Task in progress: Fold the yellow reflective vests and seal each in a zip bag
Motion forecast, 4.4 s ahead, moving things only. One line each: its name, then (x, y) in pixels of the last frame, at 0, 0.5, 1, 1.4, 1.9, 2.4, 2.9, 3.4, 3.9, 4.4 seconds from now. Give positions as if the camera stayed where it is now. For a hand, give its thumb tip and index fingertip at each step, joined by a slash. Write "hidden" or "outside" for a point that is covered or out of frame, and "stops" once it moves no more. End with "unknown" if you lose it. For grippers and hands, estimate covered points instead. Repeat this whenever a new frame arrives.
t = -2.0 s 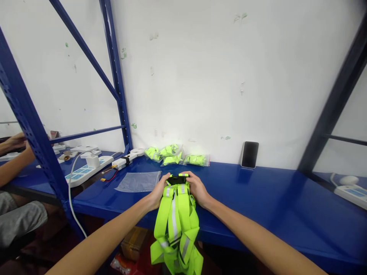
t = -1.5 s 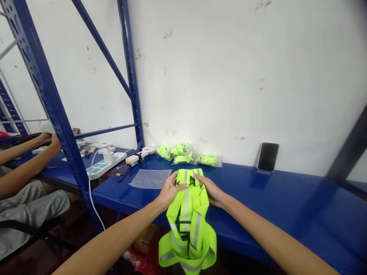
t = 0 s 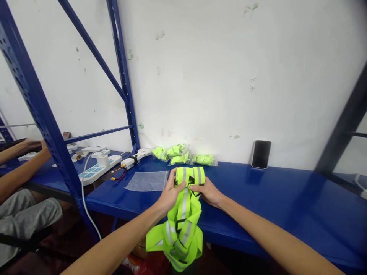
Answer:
yellow reflective strap vest: (183, 210) (183, 210) (182, 206) (183, 204) (182, 202) (186, 200) (186, 194) (188, 192) (186, 195) (190, 196)
left hand: (187, 181)/(181, 169) (181, 172)/(186, 172) unknown
right hand: (190, 188)/(186, 179) (188, 185)/(187, 179) (190, 177)/(186, 178) (194, 177)/(187, 177) (191, 185)/(184, 177) (190, 189)/(185, 177) (192, 176)/(191, 164) (195, 177)/(192, 165) (201, 188)/(186, 179) (199, 200)/(189, 184)

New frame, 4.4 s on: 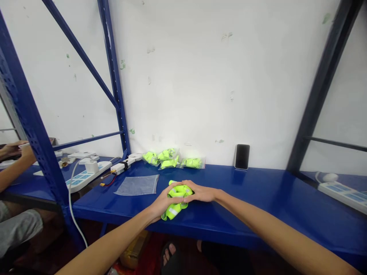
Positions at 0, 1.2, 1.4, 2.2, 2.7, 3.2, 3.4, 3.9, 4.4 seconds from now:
yellow reflective strap vest: (177, 199) (176, 192) (174, 187) (169, 192) (173, 190) (172, 187) (171, 185) (178, 177) (182, 177)
left hand: (184, 200)/(183, 184) (177, 190)/(174, 192) (174, 189)/(167, 181) (173, 182)/(177, 185) (170, 185)/(175, 183) (168, 184)/(172, 181) (164, 179)/(169, 177) (168, 191)/(170, 179) (157, 198)/(158, 179)
right hand: (185, 202)/(177, 187) (179, 190)/(174, 177) (178, 187)/(174, 172) (180, 191)/(168, 178) (179, 181)/(177, 171) (175, 187)/(171, 181) (171, 186)/(169, 179) (179, 182)/(179, 170) (181, 182)/(182, 170)

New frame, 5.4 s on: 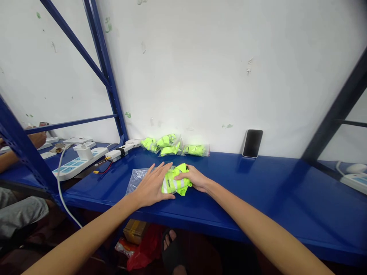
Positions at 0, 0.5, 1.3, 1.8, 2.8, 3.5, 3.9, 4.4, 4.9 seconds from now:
yellow reflective strap vest: (177, 180) (174, 175) (157, 180) (145, 187) (150, 196) stops
clear plastic zip bag: (146, 182) (143, 182) (142, 185) (150, 191) stops
left hand: (174, 198)/(173, 165) (178, 191)/(172, 165) (178, 195)/(175, 169) (183, 213)/(183, 172) (167, 164)/(167, 170) stops
right hand: (176, 179)/(176, 171) (177, 174)/(180, 165) (170, 181)/(166, 178) (169, 185)/(165, 192) (172, 172)/(171, 174) (170, 179)/(167, 182) (170, 182)/(168, 183) (170, 180)/(168, 183) (174, 180)/(170, 181)

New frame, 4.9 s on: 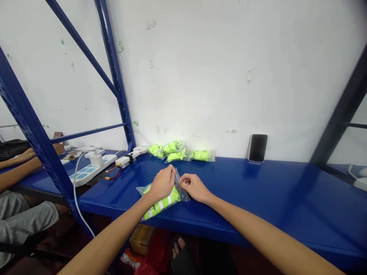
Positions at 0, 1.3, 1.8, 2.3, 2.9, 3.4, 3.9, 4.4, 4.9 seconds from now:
left hand: (175, 171)/(174, 176) (176, 173)/(175, 179) (180, 178)/(179, 181) (176, 172)/(178, 181) (173, 168)/(174, 177) (172, 169)/(173, 176) (170, 168)/(172, 176) stops

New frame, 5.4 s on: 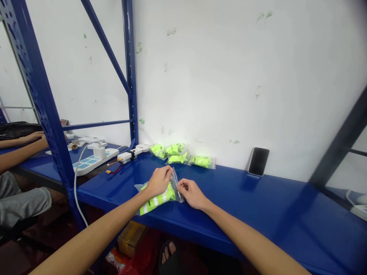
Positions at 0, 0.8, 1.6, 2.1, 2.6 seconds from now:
yellow reflective strap vest: (157, 198) (161, 194) stops
right hand: (176, 185)/(178, 189) (180, 183)/(182, 191) (177, 172)/(177, 179) (177, 171)/(174, 176) (180, 175)/(181, 179)

